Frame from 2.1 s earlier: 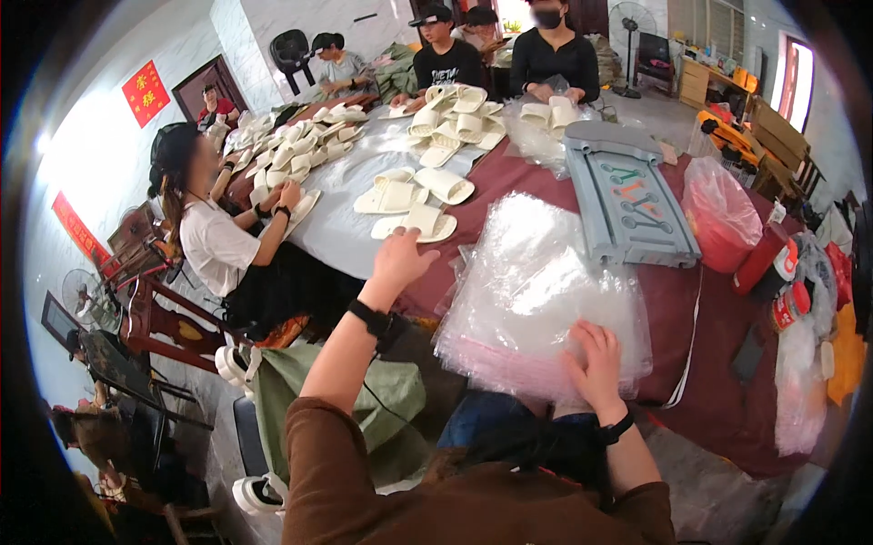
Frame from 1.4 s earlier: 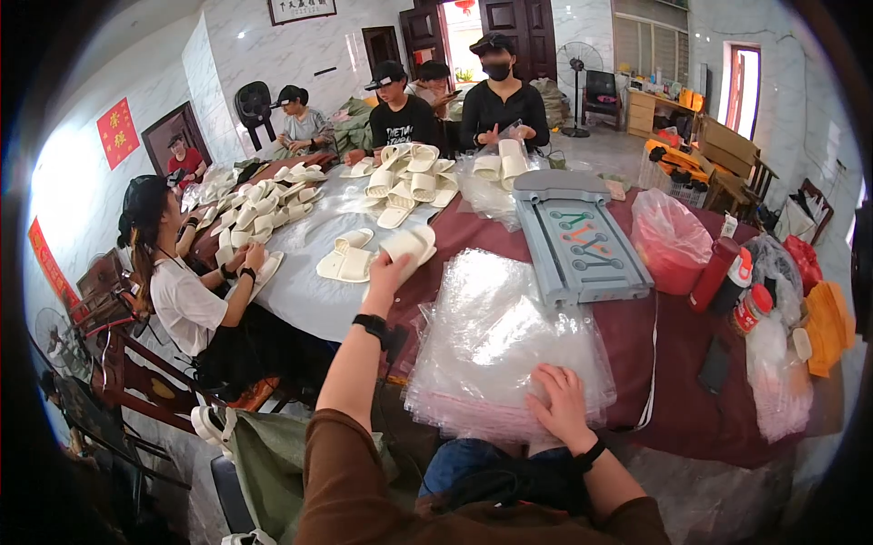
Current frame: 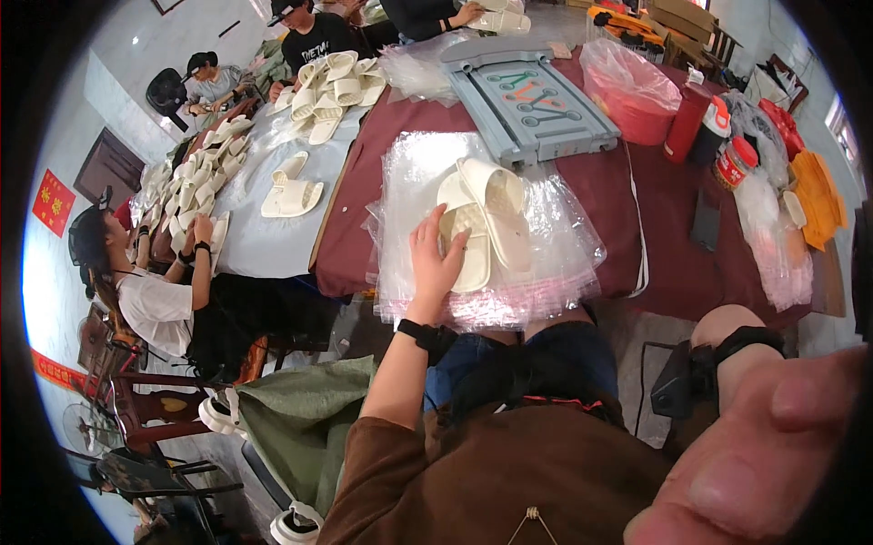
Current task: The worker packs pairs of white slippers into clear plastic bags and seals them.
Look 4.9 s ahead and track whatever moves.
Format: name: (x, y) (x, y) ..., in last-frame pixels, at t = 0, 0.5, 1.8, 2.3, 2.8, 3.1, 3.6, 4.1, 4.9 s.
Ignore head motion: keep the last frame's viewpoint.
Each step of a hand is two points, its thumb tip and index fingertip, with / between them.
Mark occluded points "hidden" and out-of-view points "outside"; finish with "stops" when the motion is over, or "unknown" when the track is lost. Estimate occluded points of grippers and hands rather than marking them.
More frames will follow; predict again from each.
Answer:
pair of white slippers: (483, 222) (483, 222) (483, 222) (483, 222) (483, 222) (483, 222) (472, 227) (476, 213) (573, 221)
left hand: (455, 241)/(436, 213) (458, 240)/(440, 210) (449, 247)/(431, 218) (452, 243)/(435, 213) (455, 243)/(437, 213) (452, 245)/(432, 216) (451, 238)/(432, 216) (427, 230)/(421, 211) (456, 292)/(451, 255)
right hand: outside/(87, 395) (142, 384)/(65, 259) (754, 492)/(753, 501) (695, 525)/(690, 536) (678, 504)/(673, 515) (512, 201)/(500, 189) (472, 230)/(488, 205) (491, 220)/(507, 212) (582, 208)/(584, 225)

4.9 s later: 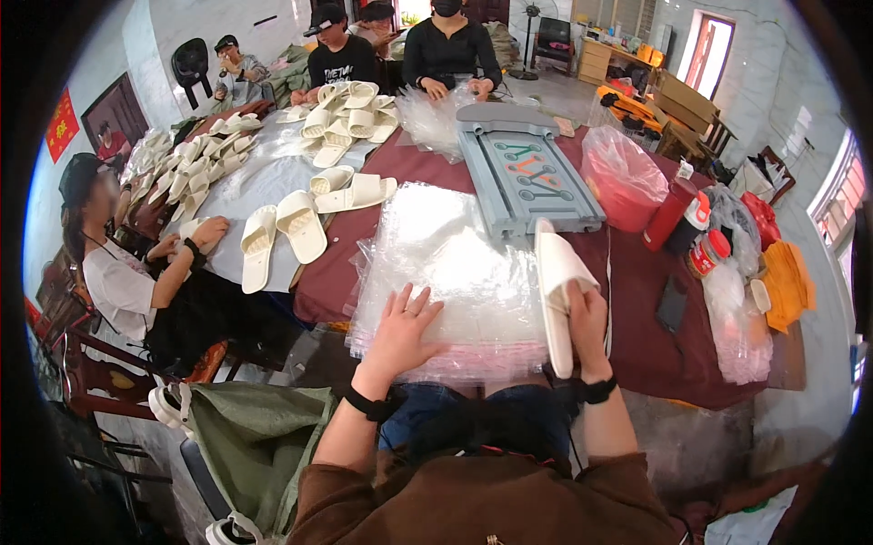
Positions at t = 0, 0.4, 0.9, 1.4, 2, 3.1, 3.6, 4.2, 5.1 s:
pair of white slippers: (561, 293) (575, 389) (493, 389) (542, 401) (532, 415) (502, 408) (493, 415) (524, 372) (510, 370)
clear plastic bag: (450, 283) (450, 283) (503, 288) (498, 312) (468, 280) (456, 278) (464, 279) (462, 282) (455, 284)
left hand: (439, 338)/(443, 302) (489, 342)/(491, 327) (431, 343)/(432, 319) (360, 302)/(367, 279) (467, 320)/(467, 292) (456, 309)/(450, 280) (453, 313)/(446, 283) (465, 345)/(480, 308) (467, 316)/(472, 298)
right hand: (573, 283)/(570, 298) (583, 371)/(573, 356) (505, 383)/(501, 377) (552, 392)/(540, 381) (545, 401)/(536, 384) (516, 412)/(524, 400) (512, 427)/(506, 410) (533, 373)/(546, 369) (519, 380)/(530, 370)

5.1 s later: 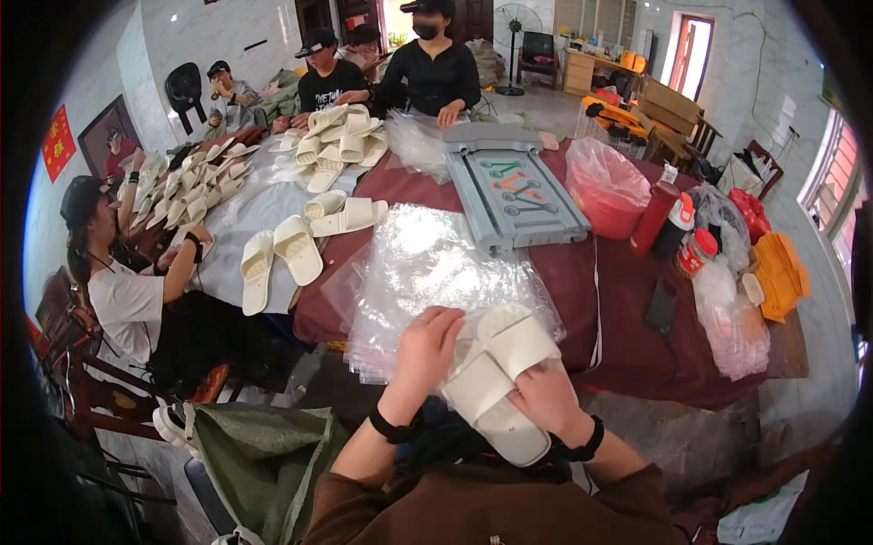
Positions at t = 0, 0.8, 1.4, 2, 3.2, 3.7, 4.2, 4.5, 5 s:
pair of white slippers: (501, 377) (433, 281) (430, 288) (430, 288) (439, 320) (438, 323) (448, 317) stops
clear plastic bag: (439, 297) (436, 296) (447, 314) (451, 316) (444, 311) (442, 315) stops
left hand: (457, 328)/(461, 311) (487, 386)/(512, 359) (394, 359)/(374, 328) (362, 367)/(360, 337) (390, 353)/(388, 368) (391, 353)/(383, 345) (406, 330)/(410, 328) (419, 327)/(412, 317) (422, 338)/(425, 325)
right hand: (511, 388)/(521, 378) (430, 272)/(443, 275) (536, 324)/(533, 316) (541, 340)/(538, 308) (490, 359)/(489, 337) (472, 351)/(481, 315) (474, 348)/(488, 311) (477, 350)/(490, 313) (482, 345)/(502, 303)

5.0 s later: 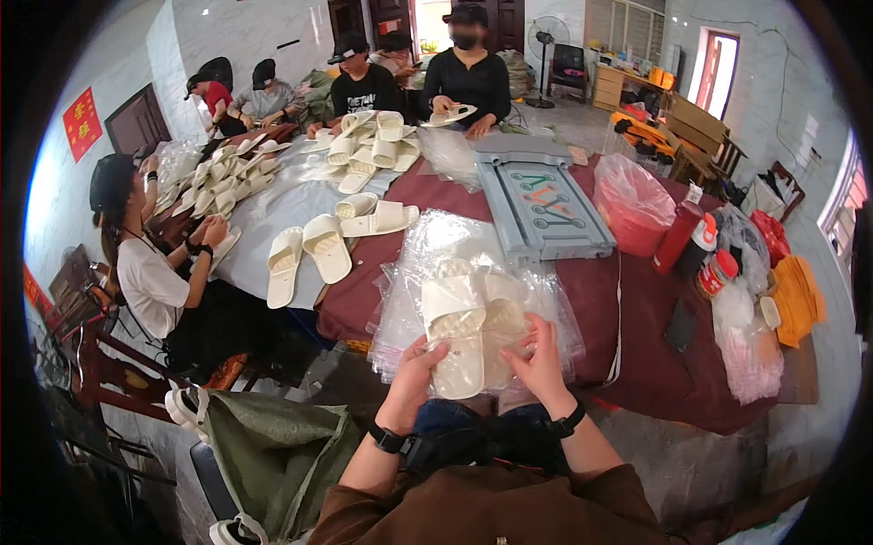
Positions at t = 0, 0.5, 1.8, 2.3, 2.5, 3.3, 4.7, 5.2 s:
pair of white slippers: (306, 258) (306, 258) (306, 258) (306, 258) (306, 258) (306, 258) (299, 257) (308, 193)
left hand: (446, 343)/(450, 330) (443, 365)/(460, 347) (262, 460)/(256, 458) (351, 451)/(346, 451) (346, 440)/(348, 442) (350, 423)/(344, 422) (266, 285)/(265, 282) (263, 235)/(260, 213)
right hand: (504, 354)/(526, 314) (503, 351)/(507, 309) (517, 351)/(519, 336) (512, 354)/(514, 340) stops

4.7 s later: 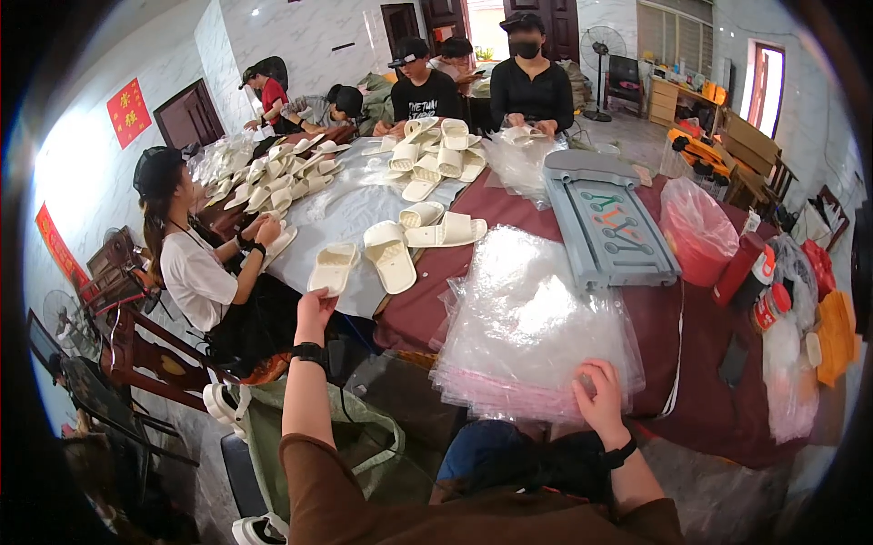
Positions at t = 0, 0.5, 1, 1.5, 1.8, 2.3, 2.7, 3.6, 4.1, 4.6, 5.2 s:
pair of white slippers: (360, 263) (386, 205) (577, 305) (565, 323) (565, 337) (558, 340) (550, 335) (657, 367) (656, 385) (661, 396) (592, 408)
clear plastic bag: (535, 324) (535, 324) (535, 324) (535, 324) (535, 324) (535, 324) (535, 324) (535, 324) (529, 330) (531, 330) (514, 320)
left hand: (322, 288)/(321, 284) (330, 243)/(326, 219) (494, 329)/(490, 306) (504, 354)/(501, 346) (518, 379)/(511, 374) (519, 399)/(513, 400) (516, 409)/(505, 411) (507, 389)/(526, 368) (509, 418)/(515, 410) (488, 419)/(483, 417) (568, 375)/(579, 348)

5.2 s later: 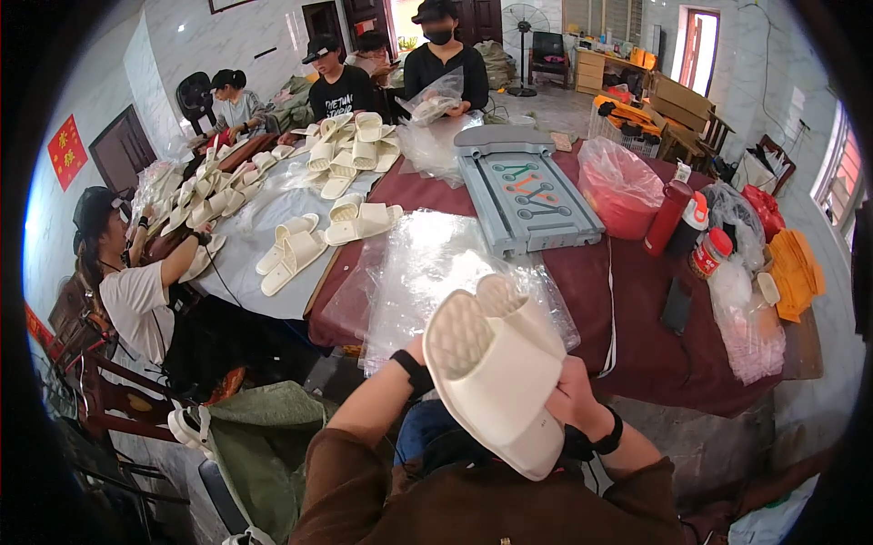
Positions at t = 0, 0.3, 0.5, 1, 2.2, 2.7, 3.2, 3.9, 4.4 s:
pair of white slippers: (498, 371) (523, 350) (520, 354) (516, 360) (438, 297) (438, 297) (442, 315) (441, 314) (443, 307)
clear plastic bag: (443, 300) (436, 299) (436, 300) (445, 302) (449, 316) (456, 320) (456, 313) (447, 314) (447, 307)
left hand: (493, 344)/(499, 315) (461, 340)/(475, 322) (441, 330)/(442, 326) (489, 337)/(493, 328) (397, 374)/(404, 344) (398, 388)/(401, 372) (392, 365)/(393, 374) (394, 367)/(395, 378) (413, 344)/(424, 345)
right hand: (534, 379)/(522, 366) (537, 360)/(544, 360) (533, 369)/(544, 369) (515, 358)/(529, 358) (508, 379)/(496, 364) (543, 349)/(533, 338) (531, 337)/(537, 336) (469, 359)/(468, 336) (478, 350)/(481, 324)

